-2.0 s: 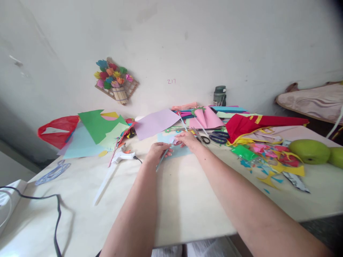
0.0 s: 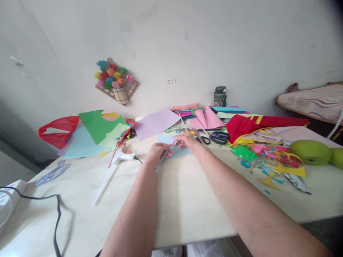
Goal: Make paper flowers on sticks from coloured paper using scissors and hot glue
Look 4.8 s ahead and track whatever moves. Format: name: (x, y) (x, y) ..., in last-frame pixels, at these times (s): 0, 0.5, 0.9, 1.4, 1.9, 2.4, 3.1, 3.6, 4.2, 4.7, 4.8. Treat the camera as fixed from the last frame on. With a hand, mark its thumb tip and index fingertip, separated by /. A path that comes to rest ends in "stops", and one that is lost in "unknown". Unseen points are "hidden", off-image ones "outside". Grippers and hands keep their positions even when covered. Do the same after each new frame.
right hand: (174, 138)/(173, 139) (173, 141)/(172, 140) (175, 139)/(173, 140) (174, 140)/(174, 142) (173, 142)/(173, 142) (173, 140)/(173, 142) (173, 142)/(174, 142) (173, 141)/(174, 143) (173, 142)/(174, 143) stops

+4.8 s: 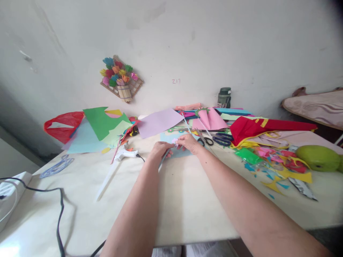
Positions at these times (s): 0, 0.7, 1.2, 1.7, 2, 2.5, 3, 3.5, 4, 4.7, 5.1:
light blue paper stick with small flower: (166, 154) (166, 154) (166, 152) (166, 152) (167, 151) (167, 148) (167, 149) (167, 148) (167, 148) (169, 147) (171, 144)
left hand: (175, 145)/(173, 148) (175, 144)/(173, 147) (174, 144)/(171, 145) (177, 146)/(172, 144) (176, 144)/(172, 146) (175, 141)/(173, 143) (174, 140)/(173, 141) (174, 140)/(172, 142) (174, 139)/(172, 142) (176, 139)/(174, 140) (178, 143)/(175, 147)
right hand: (176, 143)/(177, 145) (175, 140)/(176, 144) (176, 136)/(176, 140) (177, 137)/(178, 140) (182, 128)/(179, 137) (180, 133)/(176, 131) (177, 138)/(172, 134) (176, 139)/(172, 135) (176, 139)/(172, 137) (179, 131)/(178, 135) (182, 131)/(181, 133)

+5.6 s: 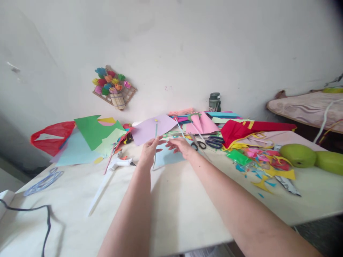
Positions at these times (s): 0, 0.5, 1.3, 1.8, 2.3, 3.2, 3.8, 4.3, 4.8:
light blue paper stick with small flower: (156, 141) (151, 144) (168, 128) (178, 120) stops
left hand: (160, 137)/(163, 137) (151, 135)/(156, 132) (162, 140)/(166, 142) (167, 142)/(170, 146) (166, 142)/(170, 146) (166, 143)/(170, 148) stops
right hand: (170, 139)/(168, 143) (154, 155)/(158, 158) (173, 138)/(174, 143) (183, 131)/(183, 135) (181, 128)/(182, 130) (187, 129)/(186, 130) (177, 135)/(176, 137) (175, 135)/(174, 136) (176, 136)/(174, 139)

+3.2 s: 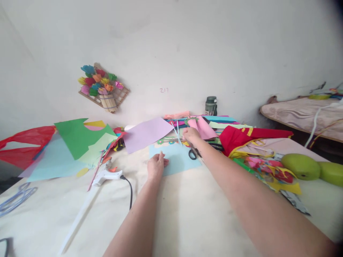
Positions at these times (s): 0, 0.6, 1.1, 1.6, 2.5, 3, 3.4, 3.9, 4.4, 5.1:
left hand: (162, 152)/(166, 156) (163, 153)/(166, 158) (163, 153)/(166, 158) (164, 153)/(167, 159) (175, 165)/(170, 157) stops
right hand: (184, 135)/(183, 136) (174, 141)/(172, 143) (172, 141)/(170, 142) (172, 143)/(170, 145) (180, 138)/(180, 137) (189, 146)/(187, 140) (189, 146)/(188, 142) (187, 143)/(188, 141) (187, 143)/(187, 142) (186, 139)/(187, 140)

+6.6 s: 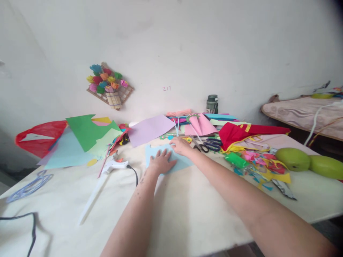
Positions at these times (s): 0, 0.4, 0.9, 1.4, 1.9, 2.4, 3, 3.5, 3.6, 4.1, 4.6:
light blue paper sheet with notched edge: (168, 157) (166, 157) (164, 157) (165, 156) (166, 156) (165, 157) (165, 156) (160, 151) (160, 149) stops
left hand: (176, 160)/(171, 152) (167, 159)/(166, 151) (162, 157)/(163, 150) (160, 154)/(160, 148) (160, 154)/(157, 149) (151, 153)/(141, 151) (150, 148)/(147, 150) (143, 143)/(141, 145) (144, 143)/(141, 145) (172, 162)/(170, 156) (170, 160)/(170, 155)
right hand: (172, 145)/(170, 144) (167, 155)/(165, 151) (165, 155)/(163, 151) (170, 172)/(164, 162) (174, 156)/(176, 150) (171, 157)/(176, 155) (170, 144)/(171, 141) (177, 143)/(177, 140) (176, 146)/(178, 143) (176, 149)/(177, 147) (176, 158)/(172, 152)

